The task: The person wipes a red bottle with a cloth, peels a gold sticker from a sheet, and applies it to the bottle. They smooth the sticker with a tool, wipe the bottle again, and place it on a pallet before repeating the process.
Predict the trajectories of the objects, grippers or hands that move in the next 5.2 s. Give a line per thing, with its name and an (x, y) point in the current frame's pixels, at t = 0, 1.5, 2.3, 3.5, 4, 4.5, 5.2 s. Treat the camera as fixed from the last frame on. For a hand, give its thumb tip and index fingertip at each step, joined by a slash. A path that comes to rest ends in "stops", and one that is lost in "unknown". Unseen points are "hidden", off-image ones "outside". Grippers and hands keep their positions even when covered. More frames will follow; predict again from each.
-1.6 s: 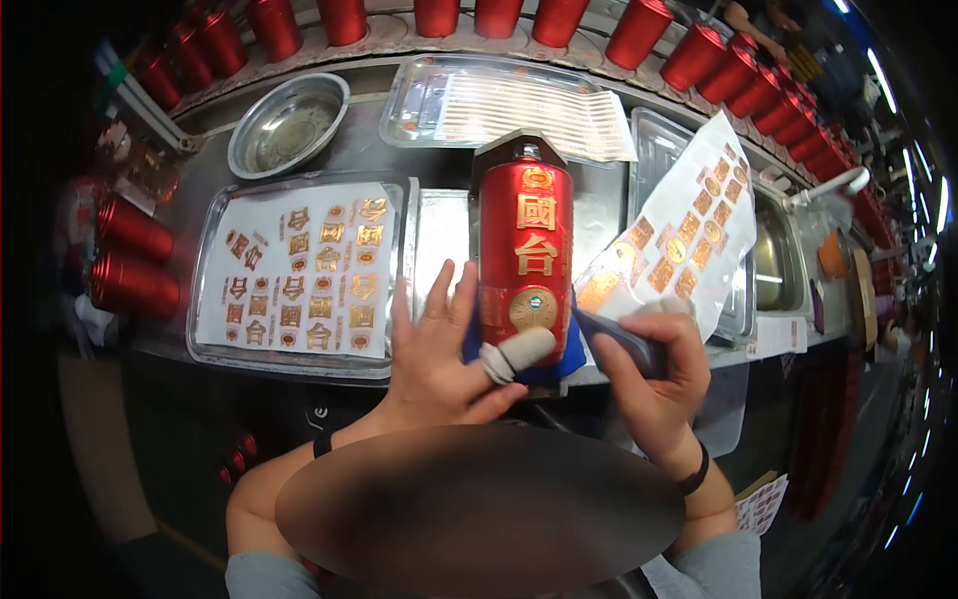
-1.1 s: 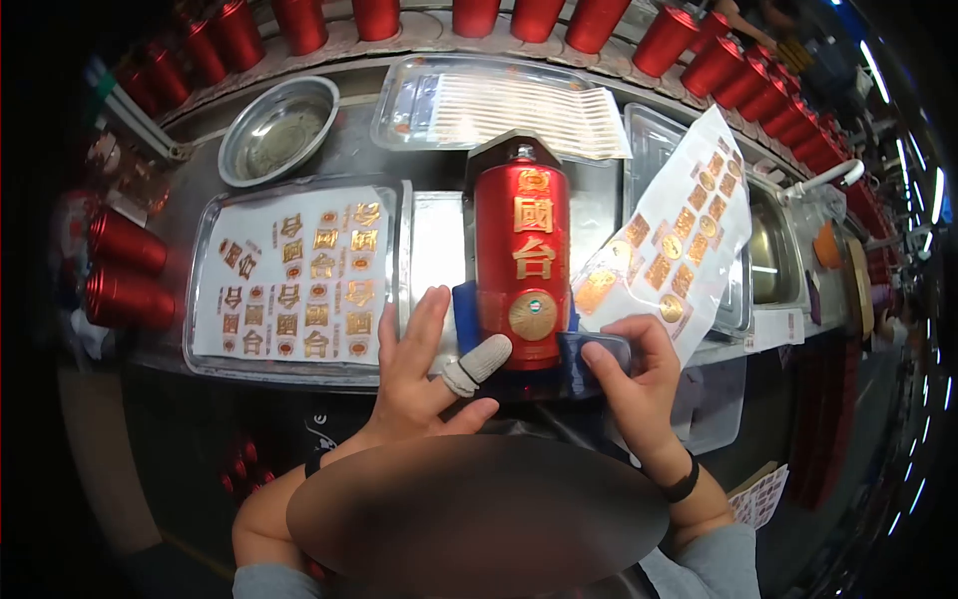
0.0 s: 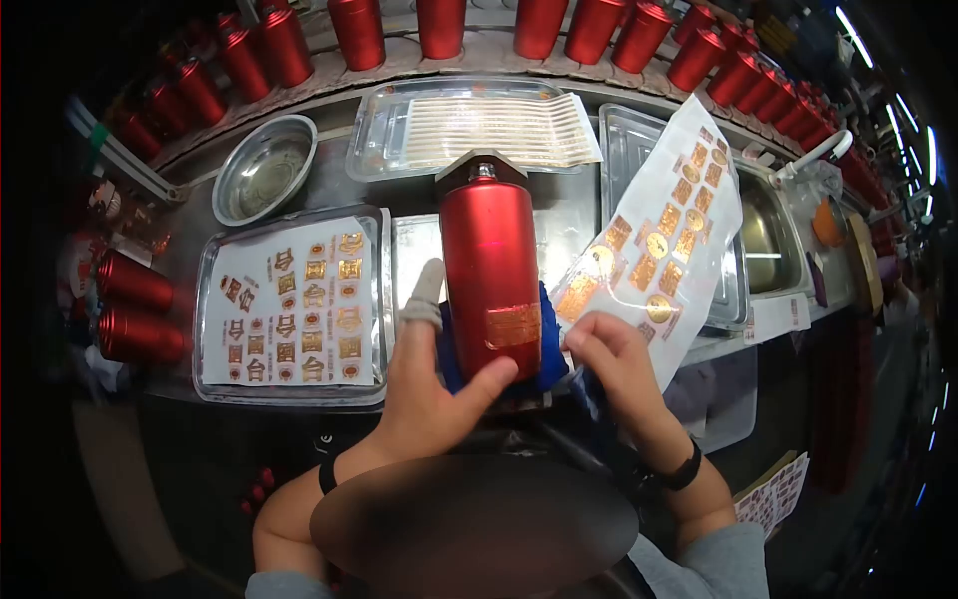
dark blue squeegee: (587, 392) (559, 375) (548, 382) (556, 379) (551, 373) (556, 382) (565, 376)
left hand: (506, 368)/(434, 272) (508, 368)/(435, 261) (475, 327)/(440, 259) (485, 324)/(442, 258) (501, 312)/(459, 254) (498, 328)/(447, 258) (501, 330)/(447, 255)
right hand: (566, 337)/(563, 351) (540, 316)/(546, 320) (515, 325)/(544, 312) (527, 318)/(546, 318) (529, 303)/(546, 317) (519, 326)/(550, 320) (531, 322)/(550, 321)

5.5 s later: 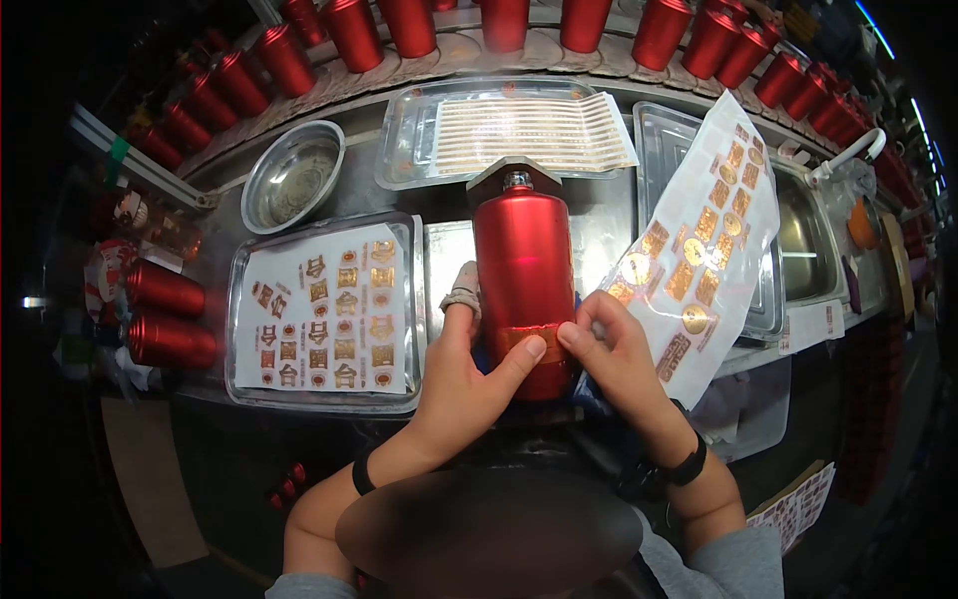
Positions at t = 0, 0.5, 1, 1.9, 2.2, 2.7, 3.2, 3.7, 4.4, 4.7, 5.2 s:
dark blue squeegee: (590, 397) (586, 395) (582, 400) (580, 399) (578, 400) (582, 402) (585, 399) (589, 395) (592, 402) (622, 339) (567, 355)
left hand: (537, 343)/(485, 265) (513, 336)/(478, 268) (506, 340)/(477, 274) (497, 336)/(476, 277) (498, 338)/(476, 278) (516, 334)/(487, 271) (520, 345)/(481, 273) (529, 351)/(484, 278) (528, 353)/(482, 275) (509, 357)/(472, 277) (507, 354)/(473, 281)
right hand: (559, 330)/(581, 336) (551, 331)/(581, 339) (545, 342)/(580, 336) (542, 342)/(579, 336) (548, 332)/(578, 338) (553, 341)/(578, 338) (560, 335)/(580, 339) (567, 327)/(578, 338) (561, 349)/(580, 341) (620, 328)/(628, 302) (564, 347)/(567, 321)

